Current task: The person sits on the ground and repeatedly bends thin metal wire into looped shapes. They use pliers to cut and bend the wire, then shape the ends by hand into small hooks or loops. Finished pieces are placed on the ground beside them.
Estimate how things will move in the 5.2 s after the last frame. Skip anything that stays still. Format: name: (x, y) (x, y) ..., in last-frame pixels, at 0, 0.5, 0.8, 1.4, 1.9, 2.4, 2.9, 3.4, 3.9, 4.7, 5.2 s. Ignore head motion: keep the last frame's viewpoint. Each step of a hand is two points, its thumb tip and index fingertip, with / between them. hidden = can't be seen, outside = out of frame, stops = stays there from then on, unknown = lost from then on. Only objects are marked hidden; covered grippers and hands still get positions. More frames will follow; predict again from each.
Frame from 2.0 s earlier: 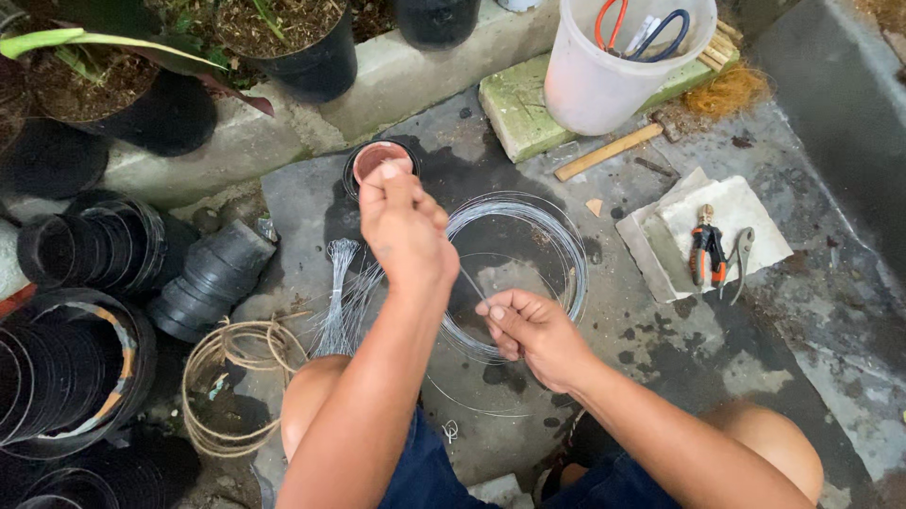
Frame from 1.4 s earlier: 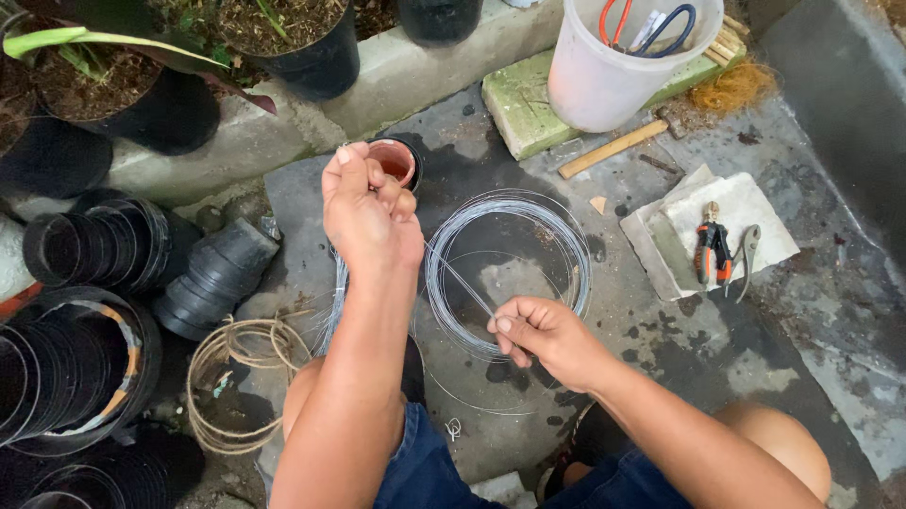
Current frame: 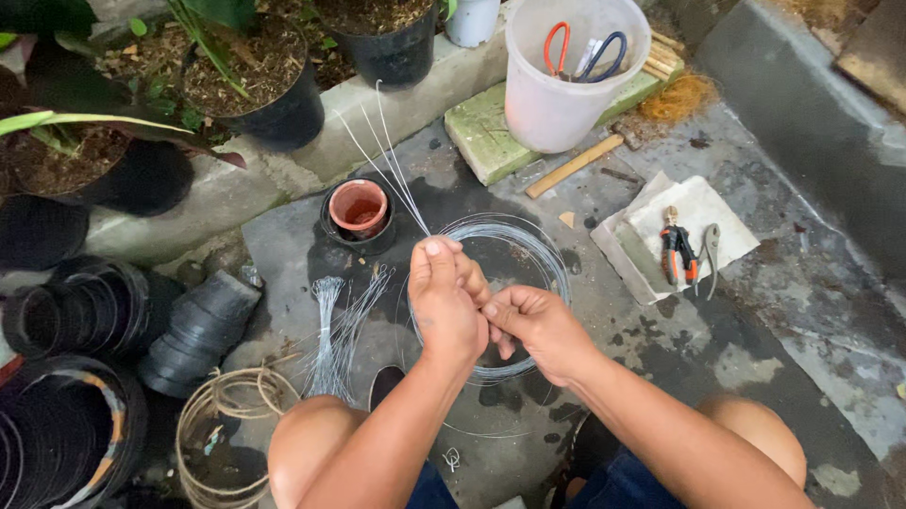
thin wire strands with hooked ends: (423, 229) (394, 223) (392, 224) (392, 222) (393, 221) (374, 241) (250, 259) (349, 316) hidden hidden hidden
left hand: (429, 240)/(452, 252) (398, 232)/(425, 243) (395, 231)/(421, 243) (396, 230)/(422, 243) (397, 230)/(423, 236) (348, 211)/(356, 202) (184, 235)/(200, 245) (319, 321)/(322, 317) (335, 302)/(347, 297) (538, 296)/(539, 306) (533, 295)/(546, 295)
right hand: (489, 305)/(488, 321) (486, 319)/(486, 332) (487, 320)/(484, 328) (493, 327)/(485, 326) (491, 323)/(485, 325) (496, 327)/(490, 330) (632, 257)/(625, 251) (648, 225)/(646, 224) (627, 232)/(626, 228) (563, 293)/(557, 283) (593, 265)/(578, 255)

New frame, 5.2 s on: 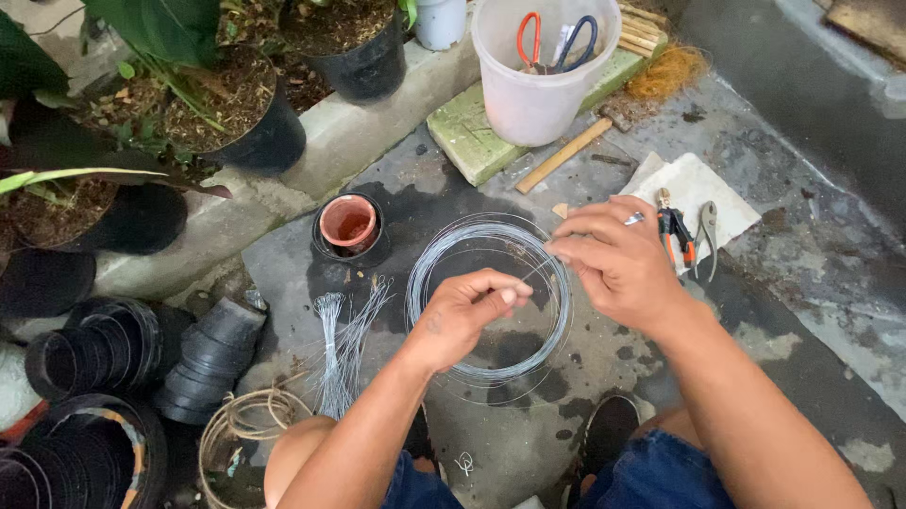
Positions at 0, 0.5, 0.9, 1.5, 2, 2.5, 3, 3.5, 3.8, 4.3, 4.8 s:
thin wire bent into a loop: (532, 273) (533, 282) (484, 278) (484, 276) (478, 273) (477, 279) (478, 275) (466, 270) (524, 285) (516, 287) (533, 284)
left hand: (513, 295)/(527, 293) (529, 318)/(539, 293) (478, 265)/(475, 248) (458, 252)/(457, 244) (451, 256)/(457, 243) (457, 253)/(459, 243) (461, 254)/(467, 247) (440, 244)/(447, 240) (519, 291)/(521, 284) (506, 289)/(497, 279) (518, 296)/(521, 280)
right hand: (571, 258)/(552, 250) (534, 281)/(511, 260) (508, 305)/(487, 290) (510, 298)/(494, 281) (507, 299)/(501, 282) (498, 327)/(497, 321) (488, 310)/(472, 297) (506, 311)/(492, 257) (543, 287)/(526, 257) (532, 303)/(512, 258) (546, 280)/(534, 253)

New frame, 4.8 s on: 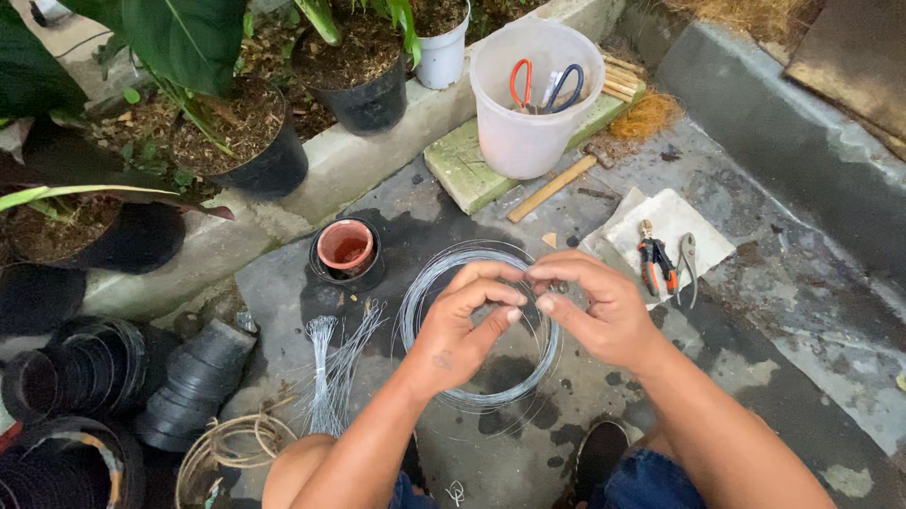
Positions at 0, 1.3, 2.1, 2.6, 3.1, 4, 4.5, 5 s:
thin wire bent into a loop: (529, 305) (532, 321) (530, 323) (530, 322) (531, 323) (504, 340) stops
left hand: (516, 316)/(519, 300) (527, 322)/(517, 323) (524, 319)/(518, 318) (527, 325)/(523, 319) (525, 323)/(519, 320) (513, 323)/(508, 323) stops
right hand: (541, 302)/(531, 277) (537, 305)/(538, 303) (544, 285)/(530, 293) (530, 300)/(532, 309) (529, 301)/(531, 308) (538, 300)/(531, 299) (524, 308)/(526, 309) (530, 307)/(523, 314)

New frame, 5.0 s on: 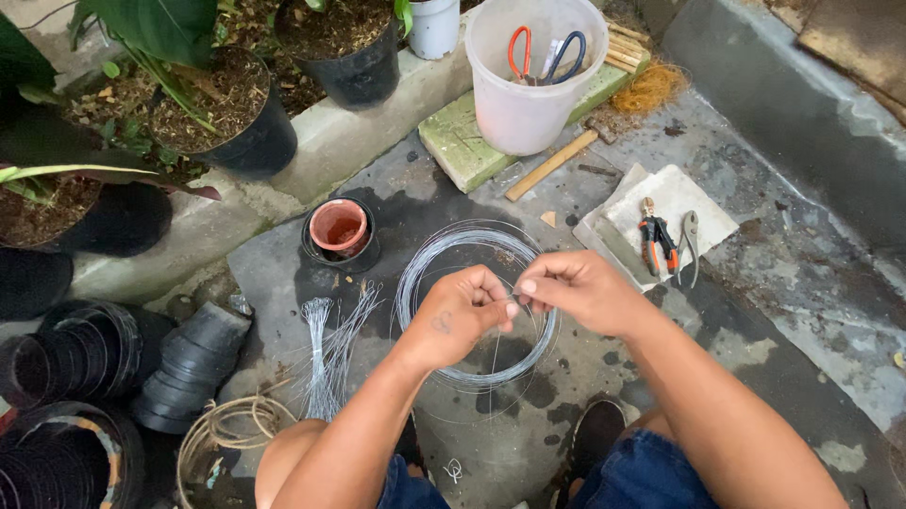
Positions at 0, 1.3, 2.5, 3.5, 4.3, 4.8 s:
thin wire bent into a loop: (504, 324) (507, 303) (490, 355) (480, 346) (504, 325) (497, 313)
left hand: (513, 307)/(504, 307) (510, 303)/(499, 307) (514, 325)/(505, 319) (506, 310)/(499, 305) (515, 320)/(505, 324) (487, 265)/(491, 265)
right hand: (528, 288)/(520, 295) (518, 291)/(522, 294) (533, 315)/(518, 300) (537, 292)/(520, 271) (521, 306)/(530, 307) (504, 290)/(496, 277)

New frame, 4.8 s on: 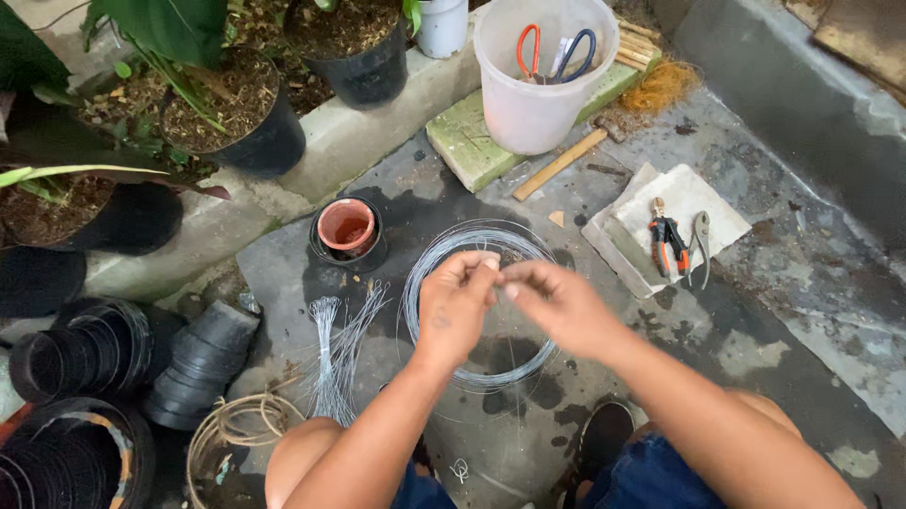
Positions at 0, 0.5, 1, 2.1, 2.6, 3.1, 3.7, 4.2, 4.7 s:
thin wire bent into a loop: (504, 314) (491, 292) (488, 295) (457, 294) (432, 288) (402, 281) (383, 274) (397, 256) (456, 252)
left hand: (494, 265)/(498, 266) (478, 270)/(486, 259) (477, 262)/(482, 262) (430, 246)/(435, 252) (374, 230)/(379, 237) (314, 220)/(323, 230) (270, 219)/(276, 220) (298, 214)/(307, 207) (454, 268)/(441, 226)
right hand: (511, 291)/(503, 277) (484, 315)/(478, 284) (484, 317)/(472, 300) (476, 317)/(467, 329) (467, 323)/(460, 339) (470, 330)/(465, 346) (484, 325)/(479, 340) (499, 304)/(495, 319) (541, 264)/(542, 271)

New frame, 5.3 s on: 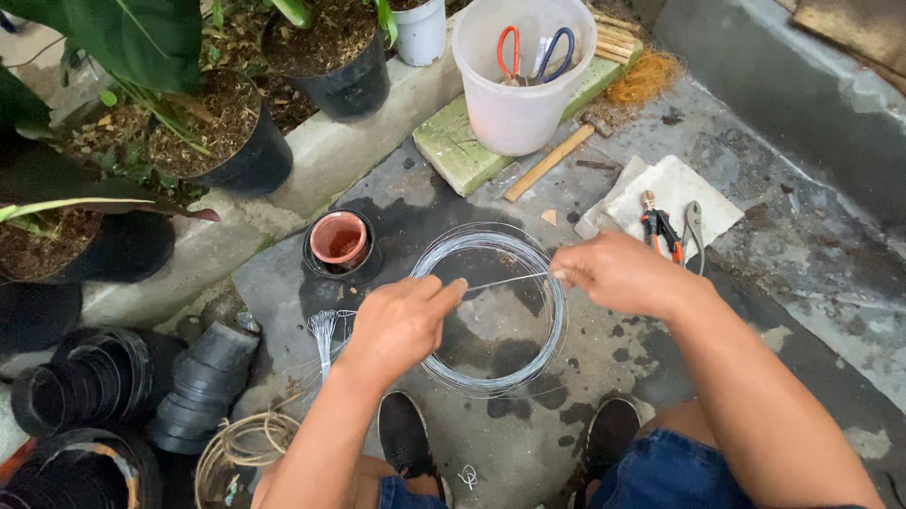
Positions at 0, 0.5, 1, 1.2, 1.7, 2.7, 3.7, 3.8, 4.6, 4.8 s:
thin wire bent into a loop: (460, 290) (443, 323) (414, 339) (407, 335) (410, 335) (428, 351) (415, 345) (415, 345) (449, 325) (441, 326)
left hand: (437, 311)/(461, 285) (475, 337)/(485, 323) (486, 337)/(490, 327) (480, 332)/(484, 323) (475, 328)/(485, 318) (499, 314)/(502, 311) (500, 307)/(490, 317) (499, 306)/(489, 315) (407, 249)/(417, 246) (383, 244)/(391, 242)
right hand: (561, 280)/(555, 278) (540, 315)/(538, 314) (532, 321)/(526, 320) (529, 310)/(522, 306) (528, 306)/(526, 299) (531, 302)/(532, 297) (530, 307)/(530, 302) (527, 309)/(530, 305) (468, 344)/(462, 348) (460, 345)/(456, 350)

